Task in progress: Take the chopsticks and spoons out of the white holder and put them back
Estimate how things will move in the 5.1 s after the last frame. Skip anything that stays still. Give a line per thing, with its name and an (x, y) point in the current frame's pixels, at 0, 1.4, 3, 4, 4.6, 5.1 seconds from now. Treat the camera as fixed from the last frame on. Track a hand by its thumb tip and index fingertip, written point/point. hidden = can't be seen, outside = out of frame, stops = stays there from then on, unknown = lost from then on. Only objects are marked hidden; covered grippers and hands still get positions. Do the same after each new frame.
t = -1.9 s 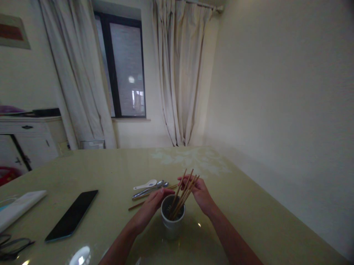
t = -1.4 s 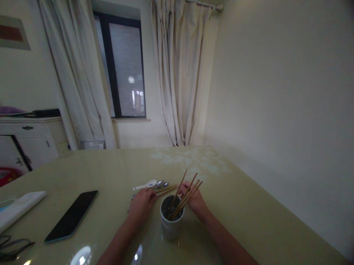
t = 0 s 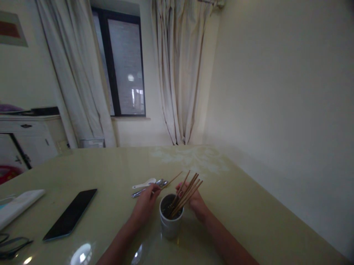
small metal spoon: (160, 185) (167, 187) hidden hidden hidden hidden
large metal spoon: (149, 188) (149, 188) (155, 187) (181, 176) (181, 190) hidden
left hand: (159, 191)/(160, 193) (160, 193)/(163, 194) (150, 189)/(152, 191) (156, 183)/(159, 180) (140, 189)/(143, 186) (147, 186)/(149, 188)

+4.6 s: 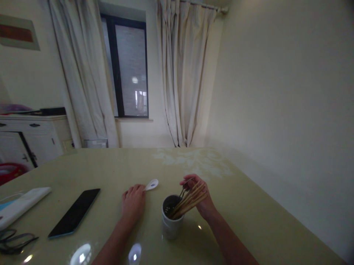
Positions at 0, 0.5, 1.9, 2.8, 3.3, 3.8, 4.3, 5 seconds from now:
white utensil holder: (173, 218) (173, 218) hidden (178, 205) (174, 202) (174, 203) (182, 191) (213, 178)
white ceramic spoon: (150, 185) (154, 183) (196, 191) (225, 173) stops
large metal spoon: (183, 193) hidden (227, 164) stops
left hand: (142, 191)/(144, 188) (149, 188)/(150, 190) unknown
right hand: (189, 180)/(185, 179) (190, 178)/(176, 184) (199, 186)/(198, 183) (188, 182)/(182, 186) (183, 194)/(174, 184) (172, 211)/(174, 184) (178, 195)/(183, 180) (209, 177)/(220, 172)

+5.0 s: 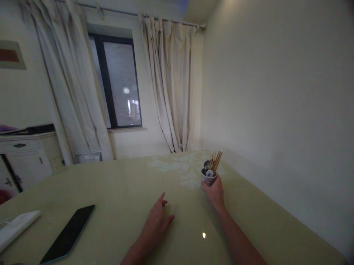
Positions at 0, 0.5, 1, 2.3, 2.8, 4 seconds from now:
white utensil holder: (209, 180) (208, 181) (208, 181) (200, 182) (169, 206) (184, 221)
bunch of wooden chopsticks: (216, 163) (216, 163) (216, 163) (216, 163) (216, 163) (194, 191)
left hand: (170, 214)/(164, 194) (175, 224)/(182, 214) (174, 228)/(181, 222) (173, 214)/(175, 203) (176, 212)/(170, 191) (190, 240)/(188, 205)
right hand: (204, 179)/(215, 172) (164, 219)/(160, 203) (160, 228)/(157, 213) (195, 181)/(203, 175) (167, 211)/(171, 188) (192, 180)/(190, 191)

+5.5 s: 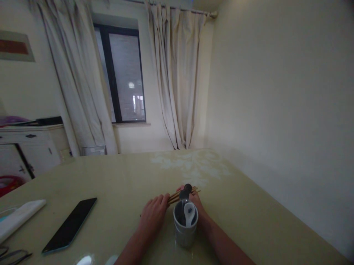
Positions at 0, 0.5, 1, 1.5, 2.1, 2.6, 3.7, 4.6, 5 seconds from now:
small metal spoon: (188, 190) (188, 190) (188, 190) (188, 190) (189, 191) (192, 194) (166, 187) (142, 191) (134, 193)
large metal spoon: (184, 199) (184, 199) (184, 199) (184, 199) (184, 199) (184, 199) (184, 199) (189, 207) (195, 193)
bunch of wooden chopsticks: (172, 199) (165, 197) (151, 195) (144, 199) (140, 204) stops
left hand: (163, 205)/(169, 197) (154, 204)/(165, 195) (144, 200)/(152, 195) (148, 199)/(145, 189) (152, 203)/(149, 190) (158, 197)/(161, 190) (153, 199)/(161, 190) (139, 193)/(143, 191) (150, 200)/(151, 197)
right hand: (182, 185)/(181, 191) (191, 178)/(180, 179) (193, 178)/(185, 178) (192, 179)/(184, 180) (190, 186)/(187, 188) (202, 177)/(197, 177) (188, 181)/(183, 185) (190, 188)/(191, 196) (209, 172)/(207, 181)

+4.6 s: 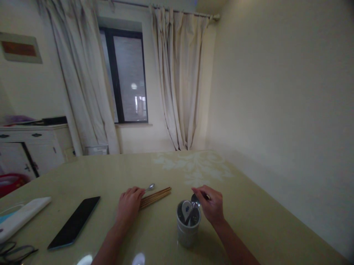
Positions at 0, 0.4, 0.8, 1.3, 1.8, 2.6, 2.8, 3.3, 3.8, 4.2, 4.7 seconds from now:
white ceramic spoon: (186, 212) (186, 212) (186, 212) (186, 212) (186, 212) (186, 212) (186, 213) (193, 198) (176, 195) (173, 199) (142, 192)
small metal spoon: (146, 190) (139, 192) stops
large metal spoon: (193, 206) (198, 194) (174, 189) (156, 188) (144, 192) stops
left hand: (142, 193)/(145, 191) (152, 200)/(153, 197) (154, 200)/(153, 193) (146, 192)/(151, 192) (133, 196)/(137, 196) (135, 196)/(138, 197) (135, 195)/(138, 197) (130, 193)/(132, 195) (165, 203)/(170, 198) (167, 203)/(171, 202) (137, 196)/(141, 196)
right hand: (193, 188)/(194, 196) (212, 173)/(209, 183) (187, 183)/(186, 189) (185, 185)/(184, 188) (188, 193)/(189, 197) (186, 202)/(186, 201) (186, 202)/(186, 202) (196, 182)/(196, 183) (183, 192)/(185, 193) (179, 197)/(182, 199) (181, 192)/(182, 199)

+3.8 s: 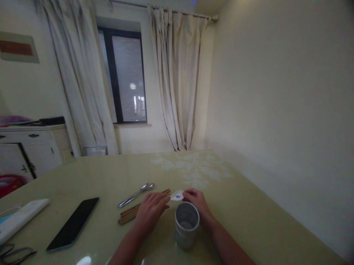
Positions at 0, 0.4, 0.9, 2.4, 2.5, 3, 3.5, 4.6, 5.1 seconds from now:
white ceramic spoon: (175, 197) (173, 201) (142, 194) (138, 195) stops
wooden chopstick: hidden hidden hidden (184, 187) (201, 178) (190, 199) stops
wooden chopstick: hidden hidden hidden (143, 217) (143, 217) (157, 206) (177, 196) (192, 201) (192, 201)
wooden chopstick: hidden hidden hidden hidden hidden hidden hidden (168, 202) (217, 184)
left hand: (164, 204)/(169, 199) (166, 205)/(170, 203) (136, 197)/(140, 197) (161, 195)/(164, 198) (156, 198)/(158, 200) (159, 201)/(160, 206) (166, 199)/(170, 196) (167, 202)/(169, 204) (149, 200)/(151, 201)
right hand: (182, 193)/(184, 194) (178, 198)/(181, 200) (180, 193)/(181, 200) (197, 178)/(194, 181) (214, 173)/(210, 174) (195, 181)/(190, 186) (191, 182)/(188, 186) (176, 198)/(176, 197) (234, 171)/(233, 174)

